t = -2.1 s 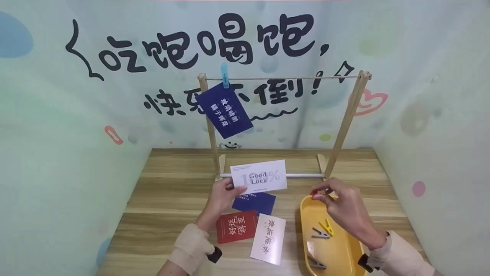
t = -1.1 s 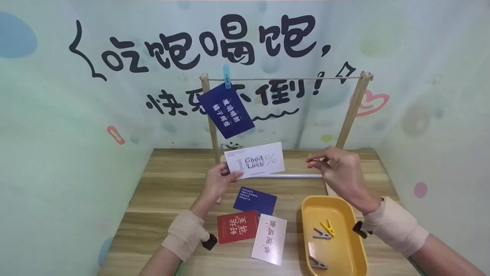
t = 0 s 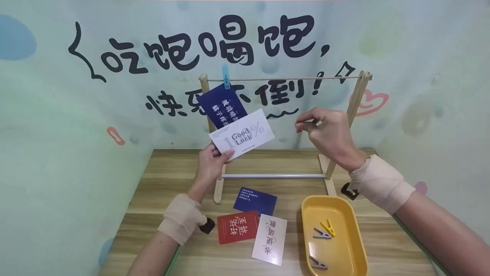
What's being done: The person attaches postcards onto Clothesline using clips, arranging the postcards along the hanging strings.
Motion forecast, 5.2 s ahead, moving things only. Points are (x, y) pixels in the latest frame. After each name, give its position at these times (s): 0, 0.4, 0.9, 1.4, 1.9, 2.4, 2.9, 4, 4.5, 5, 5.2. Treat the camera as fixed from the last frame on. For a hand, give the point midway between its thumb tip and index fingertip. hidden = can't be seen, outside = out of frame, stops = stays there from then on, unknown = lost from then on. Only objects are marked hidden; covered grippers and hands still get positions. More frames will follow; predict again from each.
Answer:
white Good Luck postcard: (243, 134) (242, 128) (239, 122) (238, 117) (239, 114) (239, 113) (239, 114) (242, 115) stops
red clothespin: (299, 127) (293, 117) (278, 99) (274, 86) (267, 78) (261, 74) (254, 71) (252, 77) (253, 80) stops
left hand: (230, 143) (230, 136) (229, 131) (229, 129) (230, 125) (229, 126) (229, 126) (232, 126) stops
right hand: (296, 117) (287, 104) (274, 85) (270, 72) (261, 61) (254, 57) (250, 54) (249, 60) (248, 65) stops

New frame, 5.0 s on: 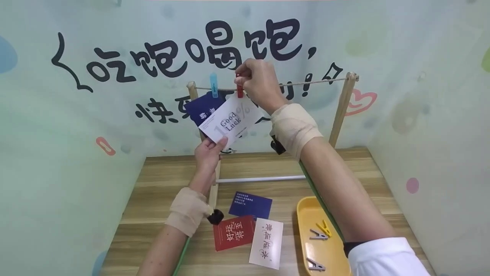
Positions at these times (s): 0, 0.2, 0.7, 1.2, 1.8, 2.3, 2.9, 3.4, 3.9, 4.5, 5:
left hand: (224, 131) (225, 132) (230, 140) (232, 147) (227, 151) (228, 158) (223, 170) (221, 179) (225, 185) (229, 201) (245, 220)
right hand: (235, 73) (234, 74) (234, 73) (240, 68) (253, 92) (262, 115) (274, 145) (289, 165) (301, 182) (318, 204) (325, 220)

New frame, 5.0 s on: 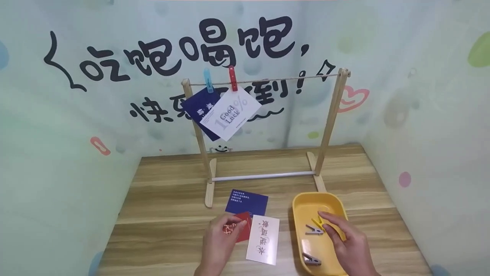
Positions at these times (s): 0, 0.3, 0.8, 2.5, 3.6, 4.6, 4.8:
gray clothespin: (312, 260) (312, 260) (312, 260) (311, 256) (309, 255) (308, 252) (310, 249)
left hand: (241, 215) (255, 224) (261, 238) (259, 244) (257, 242) (242, 234) (242, 233)
right hand: (320, 214) (319, 219) (318, 225) (305, 254) (303, 252) (304, 251) (305, 248)

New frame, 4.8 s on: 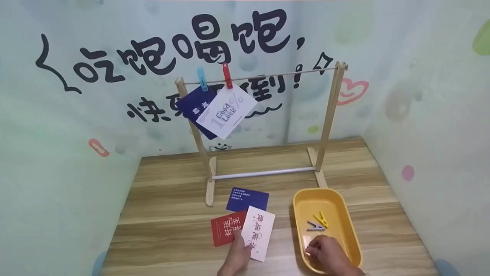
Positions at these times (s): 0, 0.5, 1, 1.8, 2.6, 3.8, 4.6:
pale pink postcard with red characters: (257, 233) (259, 229) (255, 221) (253, 210) (249, 191) (246, 158) (245, 143)
gray clothespin: (310, 246) (315, 239) (313, 230) (311, 218) (307, 206) (301, 171) (295, 146)
left hand: (243, 231) (247, 229) (245, 222) (243, 211) (241, 194) (238, 163) (237, 147)
right hand: (306, 244) (308, 233) (306, 224) (306, 212) (305, 199) (296, 163) (293, 136)

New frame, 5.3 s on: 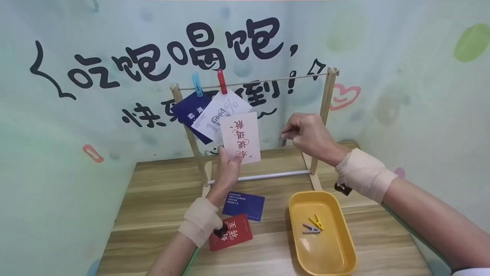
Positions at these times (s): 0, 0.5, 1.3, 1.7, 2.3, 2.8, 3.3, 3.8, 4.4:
pale pink postcard with red characters: (240, 138) (241, 132) (238, 119) (238, 118) (239, 116) (239, 118) (239, 118) (239, 120) (239, 111)
gray clothespin: (284, 140) (278, 128) (266, 90) (261, 79) (256, 77) (254, 85) (252, 88) (250, 89) (248, 79)
left hand: (235, 144) (236, 137) (235, 126) (235, 124) (236, 122) (236, 123) (237, 124) (239, 126) (237, 139)
right hand: (282, 129) (277, 114) (266, 77) (262, 65) (255, 63) (251, 71) (249, 74) (246, 74) (243, 71)

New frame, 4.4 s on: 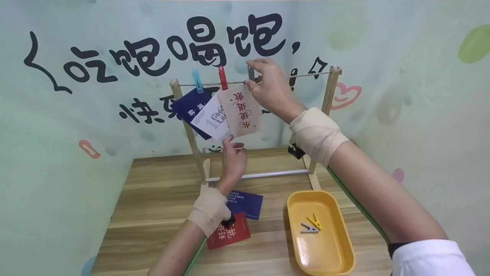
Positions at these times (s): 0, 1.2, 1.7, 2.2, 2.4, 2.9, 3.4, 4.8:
right hand: (245, 68) (222, 156) (224, 196) (234, 207) (240, 202) (257, 209) (274, 204) (307, 192)

